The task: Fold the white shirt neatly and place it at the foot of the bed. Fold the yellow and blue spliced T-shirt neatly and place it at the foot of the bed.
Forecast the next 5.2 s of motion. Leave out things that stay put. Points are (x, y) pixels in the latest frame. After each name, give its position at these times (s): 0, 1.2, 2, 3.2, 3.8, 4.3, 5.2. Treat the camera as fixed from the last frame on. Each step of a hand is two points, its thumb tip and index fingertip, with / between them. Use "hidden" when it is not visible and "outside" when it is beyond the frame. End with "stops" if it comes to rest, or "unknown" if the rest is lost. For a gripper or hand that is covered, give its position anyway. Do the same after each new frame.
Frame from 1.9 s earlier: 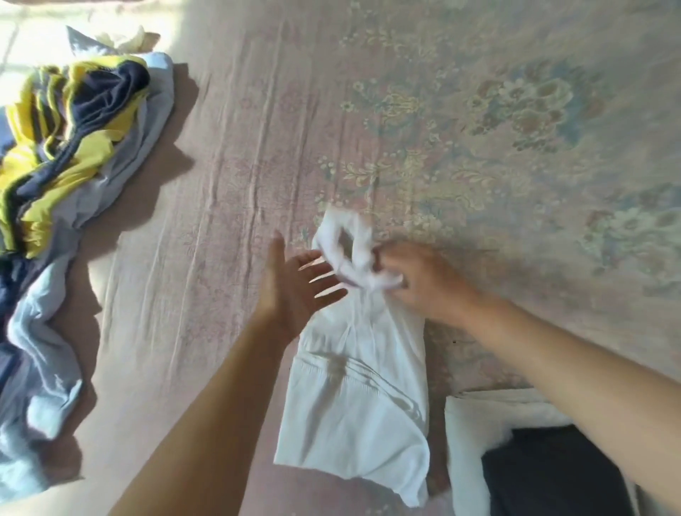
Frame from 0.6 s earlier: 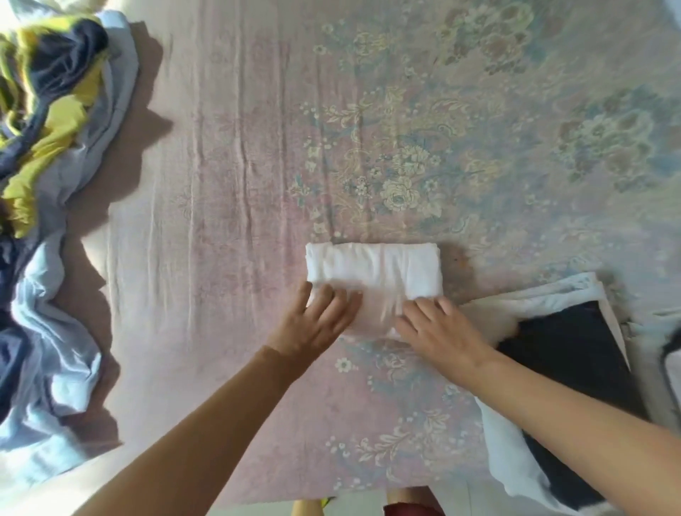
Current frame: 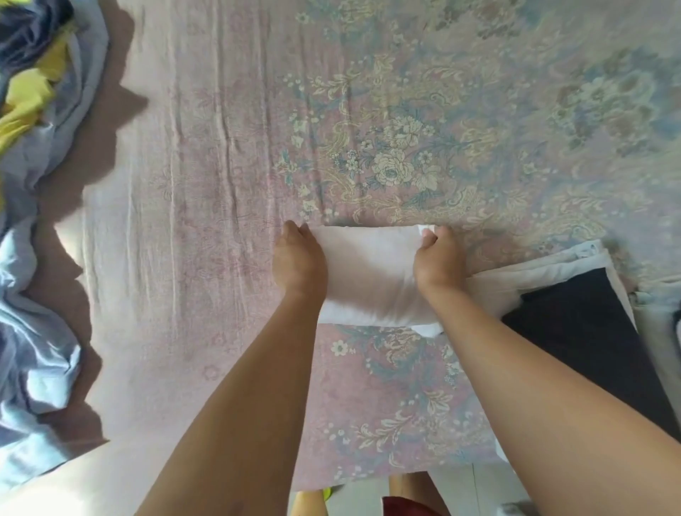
white shirt: (371, 276) (363, 285) (364, 282) outside outside outside hidden
left hand: (298, 221)/(296, 238) (391, 324)/(416, 291) (379, 342)/(369, 281) outside outside outside outside
right hand: (434, 227)/(433, 236) (432, 332)/(431, 323) (379, 325)/(389, 286) outside outside outside outside

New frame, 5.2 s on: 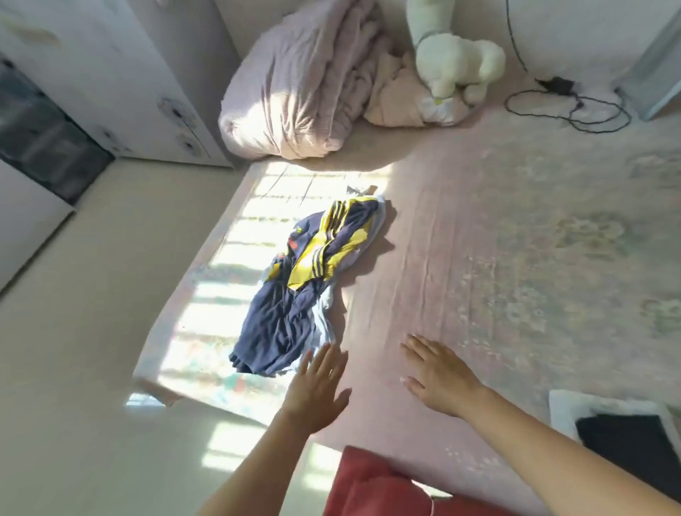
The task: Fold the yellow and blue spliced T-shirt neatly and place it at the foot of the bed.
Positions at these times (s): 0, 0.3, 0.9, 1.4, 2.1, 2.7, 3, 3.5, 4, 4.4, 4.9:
yellow and navy cartoon T-shirt: (301, 279) (301, 279) (291, 270) (285, 265) (321, 284) (366, 236) (457, 171) (498, 84) (489, 67) (436, 22) outside
left hand: (350, 420)/(345, 377) (303, 391)/(295, 357) (324, 273)/(313, 251) (327, 282)/(324, 267) (413, 393)/(408, 382) (313, 148)/(302, 120) (317, 83)/(310, 48) (481, 129)/outside (342, 11)/(353, 23) outside unknown
right hand: (405, 371)/(403, 335) (351, 335)/(347, 307) (330, 293)/(327, 276) (333, 243)/(329, 252) (387, 241)/(386, 238) (401, 53)/(381, 57) outside unknown

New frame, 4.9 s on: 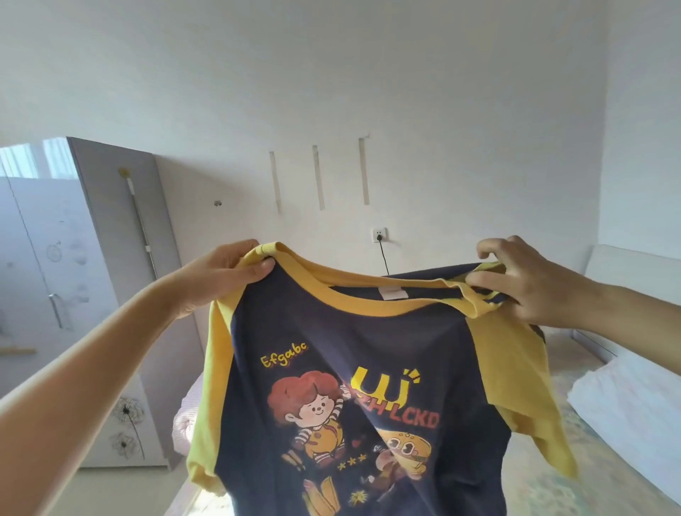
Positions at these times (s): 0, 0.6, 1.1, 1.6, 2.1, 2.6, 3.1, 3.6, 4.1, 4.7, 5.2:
yellow and navy cartoon T-shirt: (364, 404) (356, 389) (345, 398) (369, 450) (395, 497) outside outside outside outside outside outside
left hand: (280, 263)/(274, 272) (265, 241)/(254, 238) (245, 233)/(232, 239) (240, 268)/(237, 288) (244, 286)/(231, 296) (221, 363)/(207, 372) (112, 505)/outside (327, 466)/(307, 465) (351, 505)/(347, 507) (353, 465)/(342, 465) outside
right hand: (490, 305)/(469, 285) (469, 279)/(459, 274) (451, 221)/(444, 233) (457, 240)/(464, 262) (486, 244)/(488, 258) (527, 366)/(537, 375) (643, 466)/(648, 503) (512, 455)/(530, 451) (485, 487)/(494, 483) (451, 456)/(457, 451) outside

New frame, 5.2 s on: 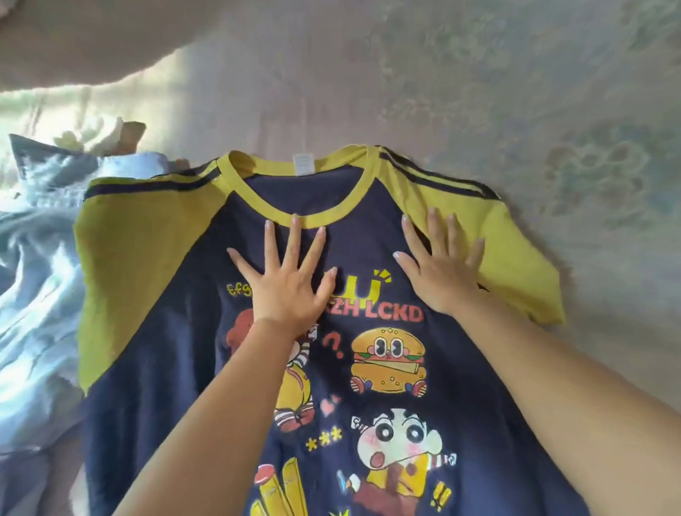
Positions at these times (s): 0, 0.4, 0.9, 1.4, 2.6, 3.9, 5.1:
yellow and navy cartoon T-shirt: (330, 378) (328, 368) (335, 374) (327, 369) (342, 423) outside outside
left hand: (328, 269)/(316, 231) (330, 266)/(321, 231) (330, 265)/(322, 231) (329, 265)/(319, 233) (348, 324)/(333, 276) outside (229, 330)/(226, 307)
right hand: (402, 251)/(411, 215) (505, 246)/(515, 241) (420, 301)/(439, 264) (620, 236)/(633, 231) (491, 425)/(495, 369) outside outside/(273, 482)

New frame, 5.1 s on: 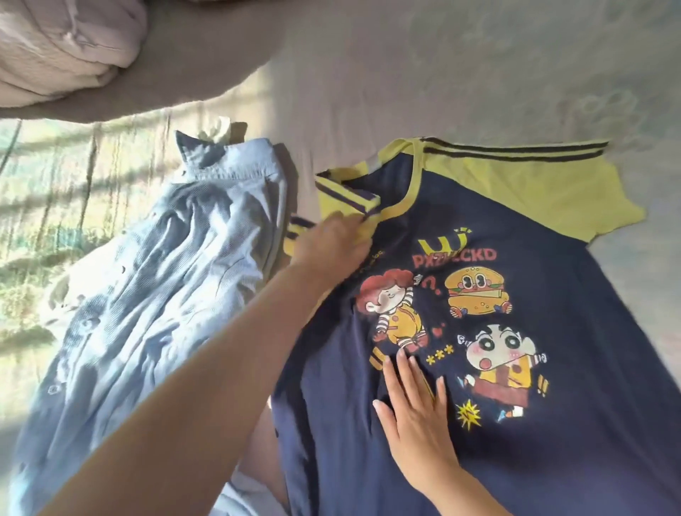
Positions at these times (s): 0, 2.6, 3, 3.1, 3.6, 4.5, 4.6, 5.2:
yellow and navy cartoon T-shirt: (463, 356) hidden hidden hidden hidden (505, 360) (507, 362) (510, 374)

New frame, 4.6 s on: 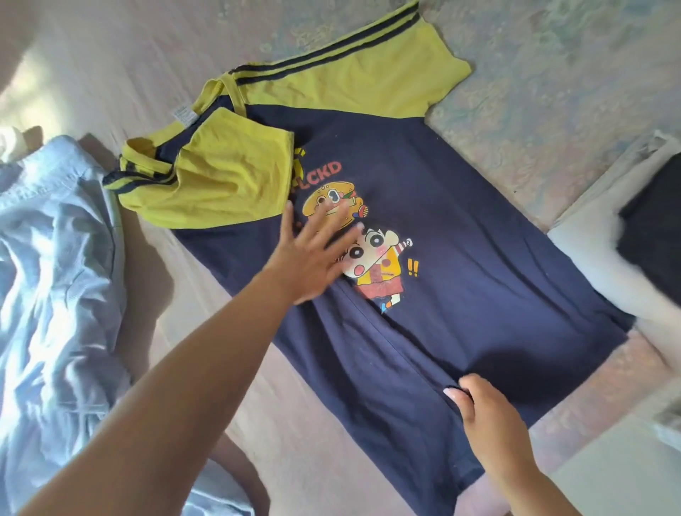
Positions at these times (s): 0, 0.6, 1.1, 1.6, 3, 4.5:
yellow and navy cartoon T-shirt: (378, 261) (382, 271) (366, 272) (352, 243) (365, 257) (379, 255)
left hand: (344, 257)/(355, 222) (354, 353)/(353, 314) (162, 184)/(136, 162) (151, 181)/(142, 167) (331, 400)/(339, 347) (530, 347)/(488, 303)
right hand: (449, 387)/(461, 398) (416, 414)/(424, 381) (280, 295)/(281, 257) (264, 126)/(279, 122) (349, 418)/(368, 385) (487, 210)/(487, 184)

